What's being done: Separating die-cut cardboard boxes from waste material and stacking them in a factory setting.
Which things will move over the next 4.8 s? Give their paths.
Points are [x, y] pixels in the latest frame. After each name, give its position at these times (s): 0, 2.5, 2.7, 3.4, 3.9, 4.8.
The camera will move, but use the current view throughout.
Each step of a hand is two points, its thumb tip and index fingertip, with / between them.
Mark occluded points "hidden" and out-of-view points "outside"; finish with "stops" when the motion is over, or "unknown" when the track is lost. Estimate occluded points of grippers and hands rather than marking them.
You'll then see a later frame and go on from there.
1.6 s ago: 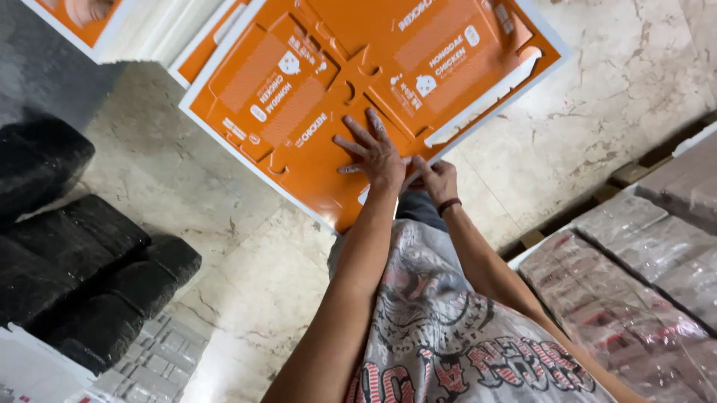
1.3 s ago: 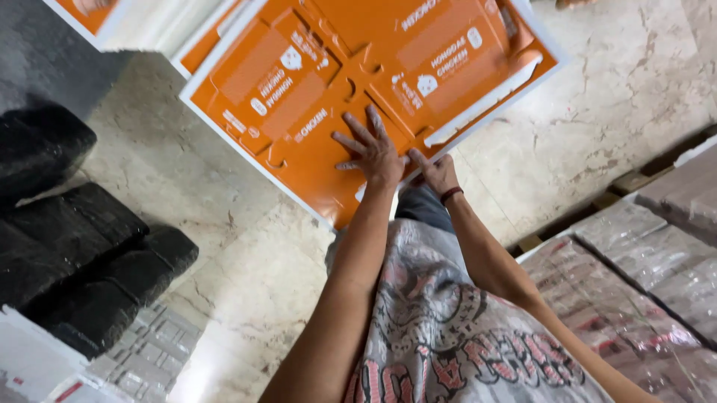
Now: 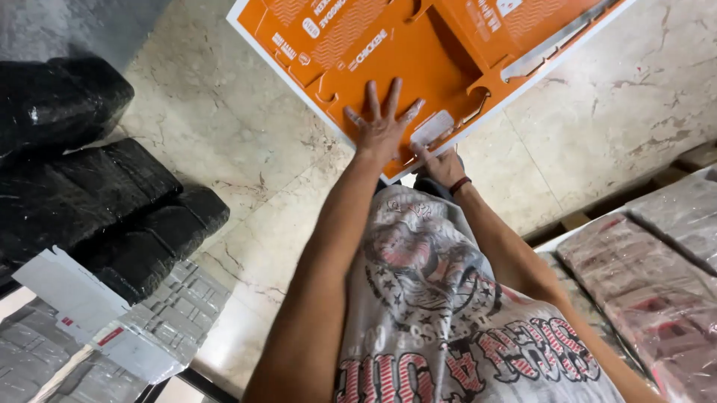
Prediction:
orange and white cardboard waste frame bundle: [428, 25] outside outside outside outside outside
right hand: [414, 148]/[413, 155] outside outside outside outside outside

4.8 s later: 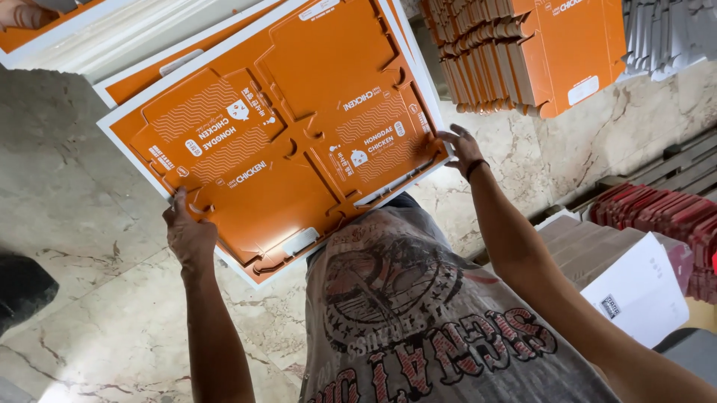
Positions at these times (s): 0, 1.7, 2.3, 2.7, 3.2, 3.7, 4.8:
left hand: [201, 219]/[180, 191] [229, 178]/[208, 144] [201, 219]/[185, 184] [171, 225]/[159, 193] [206, 214]/[185, 187] [209, 215]/[188, 189] [209, 224]/[193, 189]
right hand: [437, 131]/[453, 128] [441, 149]/[433, 139] [400, 86]/[386, 51] [432, 64]/[415, 32] [414, 83]/[396, 55] [413, 89]/[401, 65] [419, 94]/[403, 65]

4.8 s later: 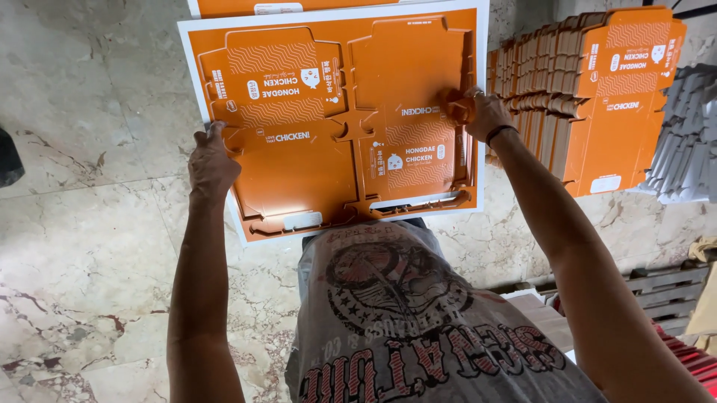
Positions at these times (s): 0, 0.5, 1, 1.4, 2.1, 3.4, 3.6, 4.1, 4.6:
right hand: [471, 128]/[467, 96] [501, 126]/[486, 99] [465, 119]/[463, 88] [465, 118]/[468, 95] [466, 124]/[468, 99] [488, 172]/[496, 182] [470, 158]/[487, 156] [463, 120]/[465, 95] [474, 126]/[484, 107]

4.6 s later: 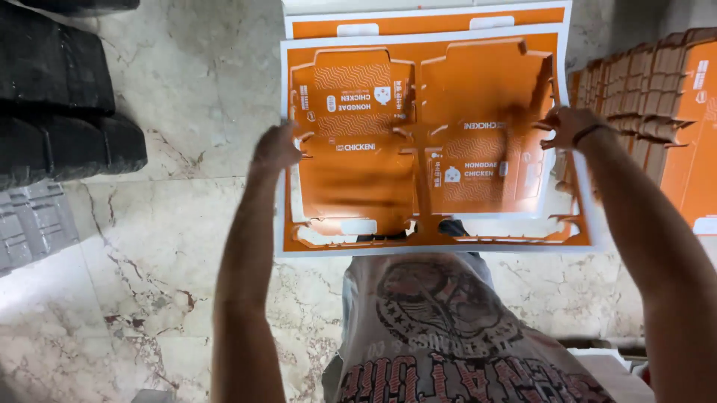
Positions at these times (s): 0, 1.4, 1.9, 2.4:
orange and white cardboard waste frame bundle: [420, 137] hidden [540, 24] [482, 144]

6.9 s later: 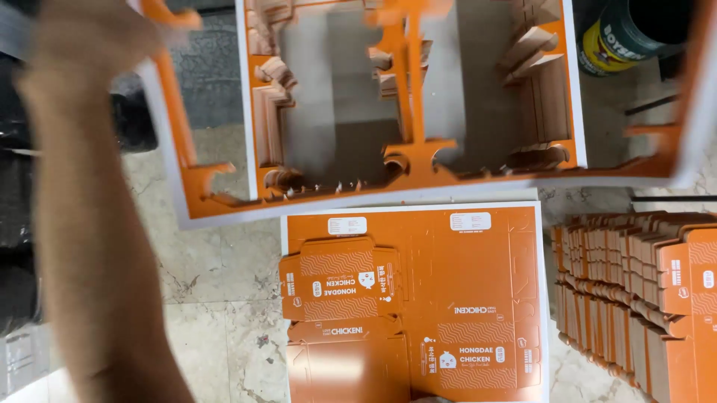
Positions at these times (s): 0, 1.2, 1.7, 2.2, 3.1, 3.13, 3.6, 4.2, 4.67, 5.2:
orange and white cardboard waste frame bundle: [409, 28] [396, 48] [400, 50] [403, 63] [396, 42] [396, 40] [394, 131] [330, 88] stops
bundle of orange die-cut box blanks: [344, 325] [344, 325] [344, 325] [344, 325] [344, 325] [344, 325] [344, 325] [343, 331] [345, 332] [369, 387]
right hand: [560, 104]/[563, 58] [568, 46]/[569, 5] [562, 62]/[580, 35] unknown

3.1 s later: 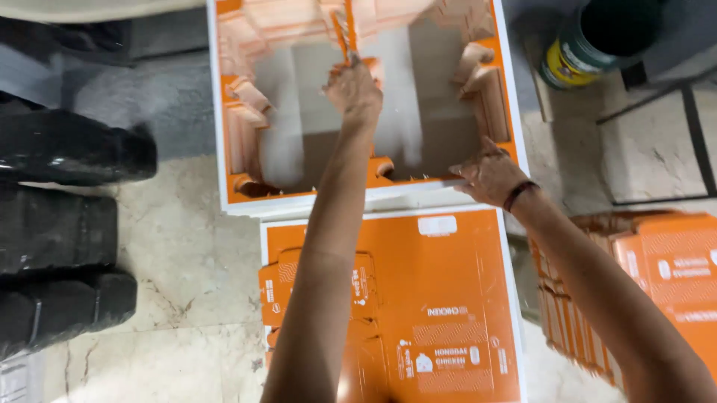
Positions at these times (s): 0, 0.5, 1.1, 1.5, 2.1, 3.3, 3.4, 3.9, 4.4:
orange and white cardboard waste frame bundle: [358, 69] [366, 148] [307, 114] stops
bundle of orange die-cut box blanks: [342, 332] [342, 332] [326, 340] [326, 339] [346, 387] [701, 327] [678, 321] [671, 318] [700, 330]
left hand: [365, 95]/[349, 60] [347, 147]/[327, 117] [305, 397]/[276, 386] outside outside [638, 264]/[602, 222] [596, 280]/[583, 230] [607, 264]/[610, 244] [410, 342]/[395, 327]
right hand: [457, 191]/[452, 169] [459, 181]/[461, 167] outside/[398, 383] outside/[383, 378] outside outside outside outside outside

